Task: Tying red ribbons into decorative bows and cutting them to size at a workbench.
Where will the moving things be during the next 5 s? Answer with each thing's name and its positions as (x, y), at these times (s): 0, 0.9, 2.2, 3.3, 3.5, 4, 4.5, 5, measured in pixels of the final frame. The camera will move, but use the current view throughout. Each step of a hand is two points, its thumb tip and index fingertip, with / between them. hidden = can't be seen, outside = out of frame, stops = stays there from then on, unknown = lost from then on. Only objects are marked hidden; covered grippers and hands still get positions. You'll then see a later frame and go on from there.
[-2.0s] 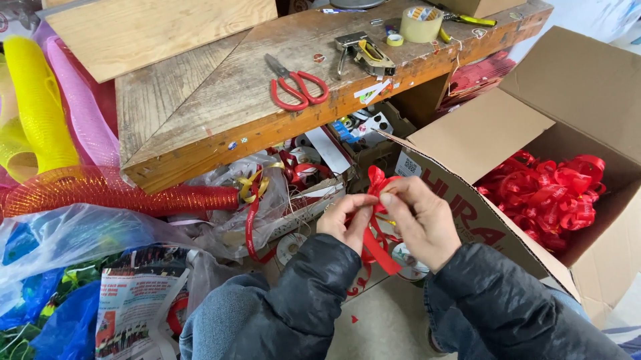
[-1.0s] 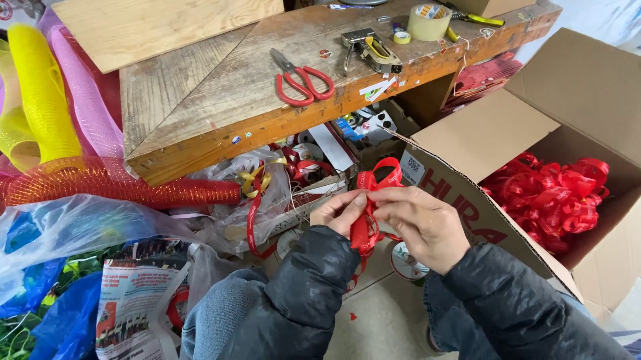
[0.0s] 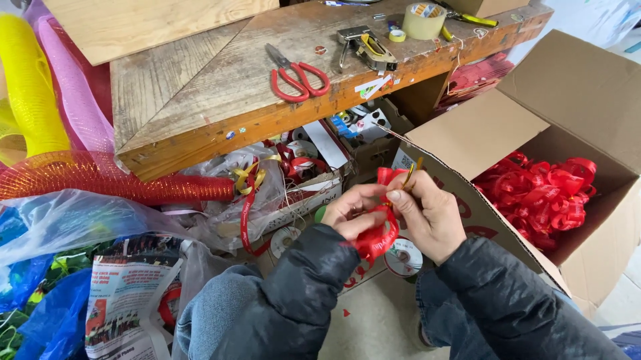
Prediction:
red ribbon bow with gold twist tie: (384, 210) (385, 205) (394, 199) (386, 204) (383, 207) (369, 206) (378, 210) (390, 207)
left hand: (385, 213)/(383, 189) (383, 214)/(383, 203) (393, 210)/(388, 200) (385, 205)/(376, 197) (388, 204)/(381, 193) (380, 211)/(370, 191) (380, 223)/(367, 196) (384, 219)/(377, 206)
right hand: (393, 190)/(390, 192) (390, 195)/(388, 192) (403, 191)/(405, 192) (400, 182)/(394, 182) (405, 192)/(400, 190) (395, 223)/(387, 201) (389, 222)/(387, 212) (393, 208)/(392, 218)

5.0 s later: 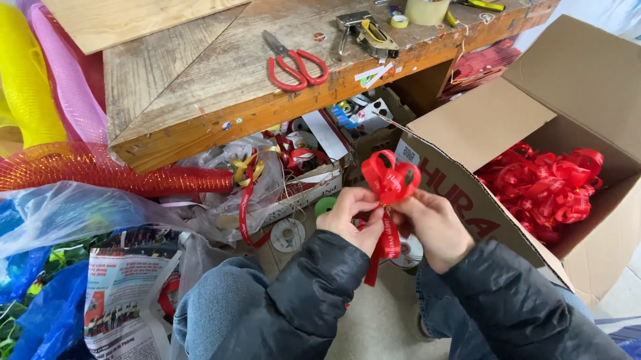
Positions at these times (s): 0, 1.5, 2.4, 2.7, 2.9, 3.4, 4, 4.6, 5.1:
red ribbon bow with gold twist tie: (388, 200) (375, 199) (382, 205) (371, 204) (375, 205) (372, 208) (366, 202) (358, 193) (383, 199)
left hand: (382, 212)/(374, 200) (373, 206)/(367, 196) (379, 216)/(371, 204) (369, 213)/(360, 202) (371, 219)/(365, 206) (369, 217)/(362, 209) (366, 205)/(354, 195) (360, 204)/(354, 190) (379, 217)/(376, 206)
right hand: (390, 201)/(389, 212) (387, 203)/(383, 196) (416, 185)/(408, 194) (376, 206)/(373, 201) (378, 208)/(375, 206) (524, 171)/(515, 170) (491, 193)/(489, 194) (384, 229)/(391, 185) (394, 197)/(388, 199)

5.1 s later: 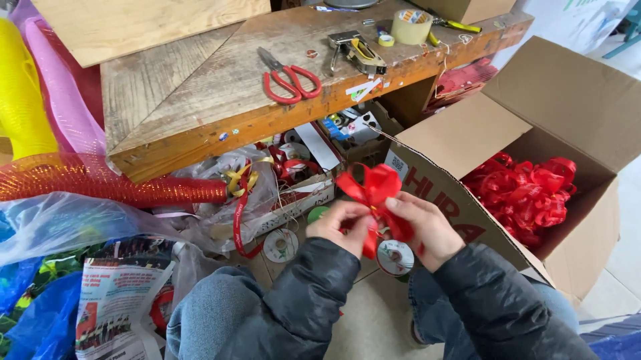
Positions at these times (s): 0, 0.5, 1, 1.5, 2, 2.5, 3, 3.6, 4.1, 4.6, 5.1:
red ribbon bow with gold twist tie: (375, 203) (386, 212) (377, 217) (370, 212) (371, 215) (371, 212) (365, 213) (365, 218) stops
left hand: (371, 221)/(368, 210) (367, 212)/(357, 200) (363, 204)/(353, 200) (367, 209)/(356, 205) (377, 226)/(364, 205) (372, 205)/(359, 199) (372, 219)/(357, 203) (361, 220)/(353, 203) (363, 220)/(351, 201) (370, 209)/(360, 200) (368, 213)/(356, 201)
right hand: (384, 201)/(379, 203) (384, 208)/(386, 196) (393, 198)/(391, 190) (383, 201)/(381, 189) (374, 220)/(374, 194) (384, 194)/(380, 195) (369, 213)/(375, 202) (365, 215)/(368, 205) (357, 223)/(364, 204) (368, 197)/(371, 199) (378, 204)/(377, 204)

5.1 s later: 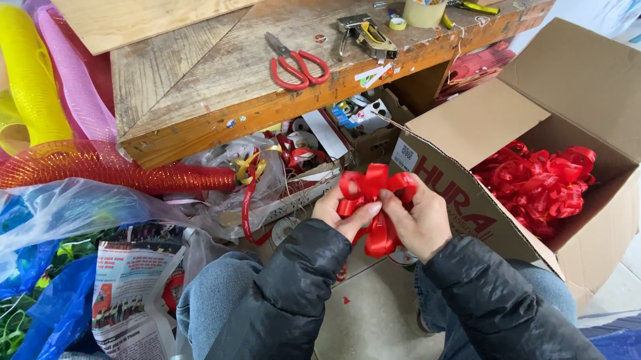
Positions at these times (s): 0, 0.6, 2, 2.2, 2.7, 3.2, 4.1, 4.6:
red ribbon bow with gold twist tie: (378, 205) (378, 210) (432, 159) (409, 171) (374, 190) (341, 186) (338, 188) (265, 141)
red-handled scissors: (294, 62) (294, 62) (294, 62) (294, 62) (294, 62) (294, 62) (294, 62) (280, 60)
left hand: (376, 200)/(365, 189) (372, 212)/(363, 198) (372, 233)/(370, 214) (375, 224)/(368, 212) (368, 196)/(372, 204) (354, 194)/(343, 187) (340, 182)/(332, 172) (274, 138)/(266, 128)
right hand: (387, 192)/(386, 192) (399, 172)/(394, 180) (455, 136)/(460, 134) (431, 156)/(428, 145) (386, 184)/(373, 183) (356, 213)/(356, 208) (347, 200)/(344, 203) (302, 79)/(311, 68)

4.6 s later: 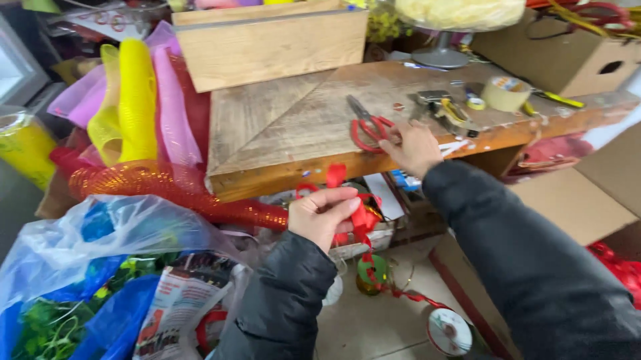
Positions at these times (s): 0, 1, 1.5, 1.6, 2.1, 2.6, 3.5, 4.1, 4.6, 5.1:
red ribbon bow with gold twist tie: (351, 203) (409, 228) (420, 229) (420, 230) (394, 212) (403, 208) (402, 203) stops
red-handled scissors: (370, 126) (480, 242) (469, 250) (468, 251) (461, 302) (445, 312) (443, 310) (443, 308) (443, 310) (448, 312)
left hand: (362, 203)/(353, 190) (416, 235)/(407, 220) (426, 234)/(413, 219) (427, 235)/(414, 219) (386, 218)/(385, 201) (392, 221)/(391, 205) (393, 219)/(391, 205) (393, 219)/(391, 205) (390, 218)/(388, 205) (386, 217)/(385, 203)
right hand: (384, 145)/(394, 136) (426, 263)/(445, 251) (422, 268)/(443, 251) (422, 269)/(442, 252) (456, 324)/(432, 299) (442, 328)/(419, 314) (434, 323)/(420, 313) (438, 320)/(424, 324) (436, 320)/(428, 327) (435, 323)/(439, 337)

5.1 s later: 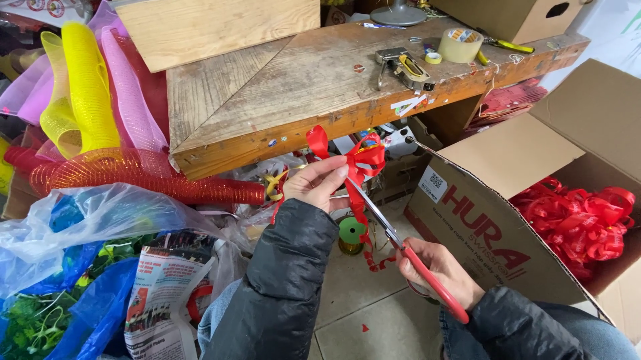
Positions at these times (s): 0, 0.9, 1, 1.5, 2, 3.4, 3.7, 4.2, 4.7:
red ribbon bow with gold twist tie: (355, 158) (354, 162) (349, 159) (327, 151) (334, 158) (329, 166) stops
red-handled scissors: (404, 248) (405, 249) (405, 242) (383, 256) (382, 248) (375, 250) (375, 250) stops
left hand: (343, 172)/(343, 160) (342, 172)/(342, 160) (337, 170)/(336, 157) (324, 168)/(319, 151) (324, 170)/(320, 154) (322, 171)/(314, 158) stops
right hand: (396, 261)/(402, 273) (400, 262)/(396, 269) (408, 258)/(388, 257) (404, 251)/(357, 288) (388, 250)/(358, 262) (374, 258)/(355, 260) (376, 254)/(356, 273) (379, 255)/(363, 280) (377, 256)/(372, 289)

